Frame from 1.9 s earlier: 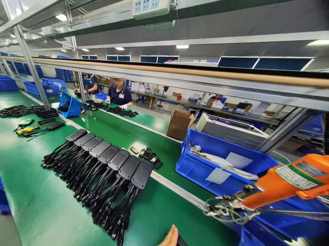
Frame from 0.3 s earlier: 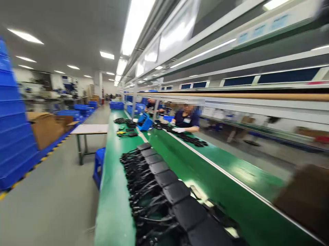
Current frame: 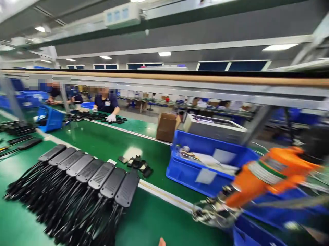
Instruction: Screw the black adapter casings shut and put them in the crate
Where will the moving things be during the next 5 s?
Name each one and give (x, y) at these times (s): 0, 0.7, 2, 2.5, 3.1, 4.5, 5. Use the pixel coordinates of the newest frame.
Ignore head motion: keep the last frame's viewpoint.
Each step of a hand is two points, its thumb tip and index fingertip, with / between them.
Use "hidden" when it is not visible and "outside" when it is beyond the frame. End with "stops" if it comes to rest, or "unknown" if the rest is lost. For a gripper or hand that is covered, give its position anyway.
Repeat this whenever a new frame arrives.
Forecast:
stack of black adapters: (127, 191) (127, 191) (127, 191) (127, 191) (126, 194) (160, 228) outside

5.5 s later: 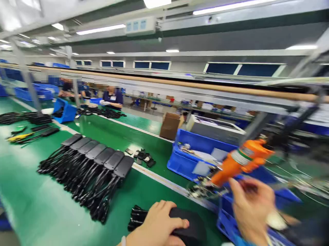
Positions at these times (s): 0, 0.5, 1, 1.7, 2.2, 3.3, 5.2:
orange electric screwdriver: (238, 163) (267, 158) (273, 157) (299, 175) outside (294, 153) (259, 170)
left hand: outside/(188, 223) (179, 236)/(186, 220) (181, 235)/(187, 221) (181, 234)/(187, 220) (183, 235)/(187, 220) (179, 238)/(189, 222) (181, 235)/(178, 208)
right hand: (225, 176)/(238, 176) (265, 165)/(234, 154) (270, 165)/(235, 158) (297, 183)/(251, 167) outside/(272, 172) (317, 162)/(257, 150) (253, 183)/(219, 168)

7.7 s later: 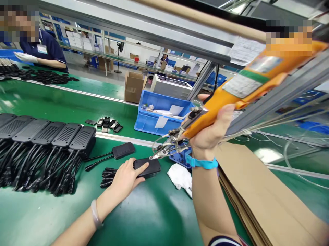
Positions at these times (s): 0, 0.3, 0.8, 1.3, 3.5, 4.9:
orange electric screwdriver: (239, 89) (201, 106) (201, 112) (207, 82) (200, 127) (215, 127)
black adapter with cables: (148, 167) (148, 167) (148, 167) (148, 167) (146, 164) (126, 147)
right hand: (237, 103)/(202, 97) (200, 115)/(180, 113) (196, 123)/(178, 117) (200, 99)/(174, 97) (159, 141)/(164, 142) (181, 138)/(185, 136)

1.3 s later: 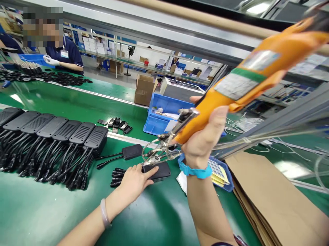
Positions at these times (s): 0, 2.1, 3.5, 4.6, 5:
orange electric screwdriver: (234, 87) (223, 134) (236, 134) (221, 117) (218, 117)
black adapter with cables: (157, 170) (155, 166) (136, 148) stops
left hand: (149, 181)/(156, 167) (152, 179)/(152, 161) (151, 182)/(155, 169) stops
right hand: (226, 105)/(194, 101) (176, 145)/(180, 146) (197, 143)/(200, 142) (218, 127)/(194, 125) (213, 129)/(192, 128)

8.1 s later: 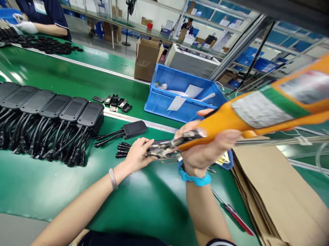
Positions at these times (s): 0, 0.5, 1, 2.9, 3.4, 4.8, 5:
orange electric screwdriver: hidden hidden (269, 107) outside (254, 91) (230, 78) (214, 83)
black adapter with cables: (159, 148) (136, 125) stops
left hand: (154, 154)/(155, 140) (138, 137)/(139, 125) (152, 158)/(159, 150) (151, 157)/(160, 149) (150, 157)/(160, 150) (154, 158)/(161, 149) (154, 159)/(161, 150)

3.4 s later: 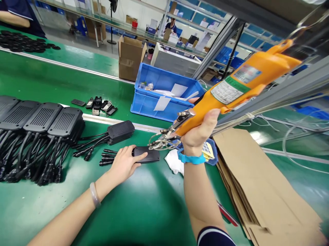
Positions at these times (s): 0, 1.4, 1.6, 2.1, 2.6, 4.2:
orange electric screwdriver: (226, 92) (201, 80) (187, 86) (175, 95) (236, 100) (264, 94)
black adapter with cables: (147, 154) (147, 154) (147, 154) (147, 154) (144, 154) (117, 126)
left hand: (138, 162)/(147, 153) (141, 162)/(148, 152) (142, 163)/(148, 153) (142, 162)/(148, 153) (144, 164)/(141, 146) (121, 138)/(118, 126)
right hand: (221, 107)/(191, 104) (194, 97)/(171, 92) (179, 104)/(159, 101) (165, 112)/(150, 106) (263, 107)/(212, 84) (249, 118)/(207, 112)

